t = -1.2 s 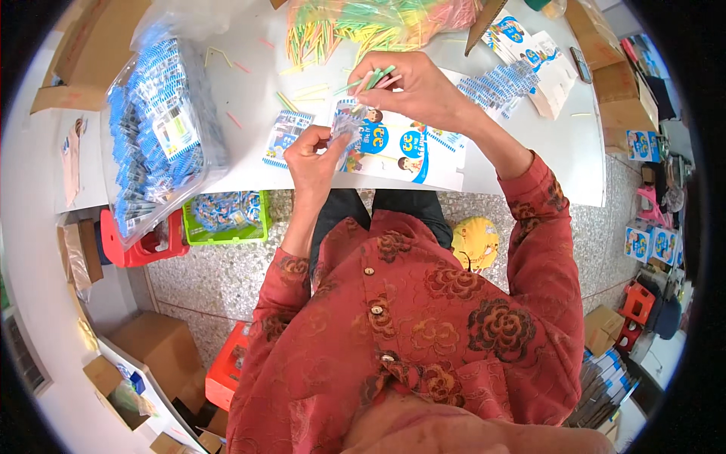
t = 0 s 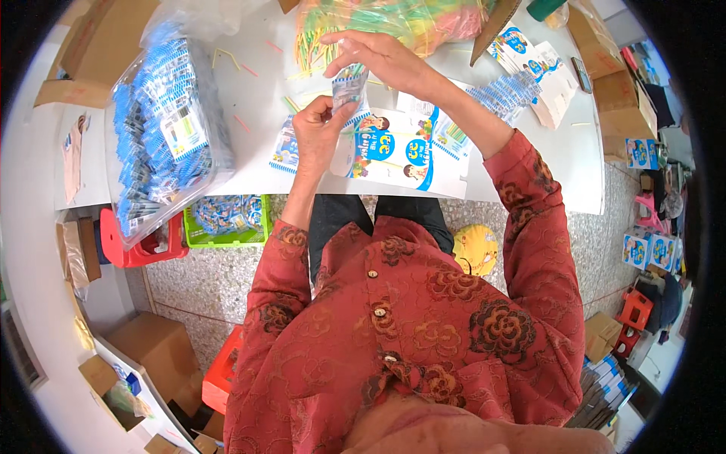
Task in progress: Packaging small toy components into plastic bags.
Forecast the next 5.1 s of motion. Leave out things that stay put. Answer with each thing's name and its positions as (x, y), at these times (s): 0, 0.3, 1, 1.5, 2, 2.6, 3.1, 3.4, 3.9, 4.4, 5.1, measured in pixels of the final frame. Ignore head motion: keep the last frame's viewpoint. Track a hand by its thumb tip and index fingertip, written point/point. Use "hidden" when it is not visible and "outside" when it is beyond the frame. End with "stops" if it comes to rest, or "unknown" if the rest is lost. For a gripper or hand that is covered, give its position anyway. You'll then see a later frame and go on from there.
small blue-striped plastic bag: (349, 87) (289, 99) (268, 134) (299, 132) (313, 136) (296, 139) (286, 147) (291, 144) (324, 129) (329, 115) (333, 120)
bunch of yellow sticks: hidden hidden hidden (307, 64) (302, 110) hidden hidden hidden hidden hidden hidden
bunch of yellow sticks: hidden hidden hidden hidden hidden hidden hidden (307, 66) (313, 98) hidden hidden
left hand: (350, 107)/(346, 108) (303, 116)/(301, 116) (278, 150)/(273, 142) (301, 150)/(296, 152) (315, 150)/(311, 147) (304, 156)/(301, 146) (293, 165)/(290, 154) (298, 160)/(297, 152) (326, 145)/(322, 147) (333, 134)/(333, 123) (308, 130)/(311, 125)
right hand: (342, 45)/(320, 41) (329, 56)/(318, 46) (319, 99)/(314, 97) (304, 80)/(302, 79) (306, 124)/(294, 117) (301, 78)/(290, 70) (311, 77)/(306, 77) (315, 72)/(311, 69) (315, 100)/(316, 97) (341, 93)/(332, 87) (345, 101)/(340, 103)

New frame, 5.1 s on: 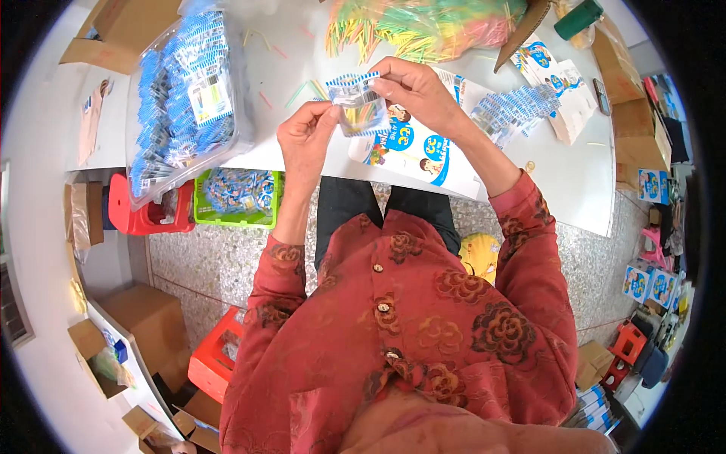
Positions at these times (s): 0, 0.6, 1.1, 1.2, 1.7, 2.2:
small blue-striped plastic bag: (358, 104) (346, 101) (212, 95) stops
left hand: (333, 110)/(336, 106) (334, 117)/(327, 119) (209, 101)/(203, 105) (210, 101)/(199, 106) (298, 132)/(284, 116) (313, 131)/(297, 123)
right hand: (373, 85)/(367, 87) (364, 106)/(360, 97) (372, 118)/(367, 115) (373, 122)/(369, 120) (366, 124)/(362, 119) (362, 120)/(359, 115)

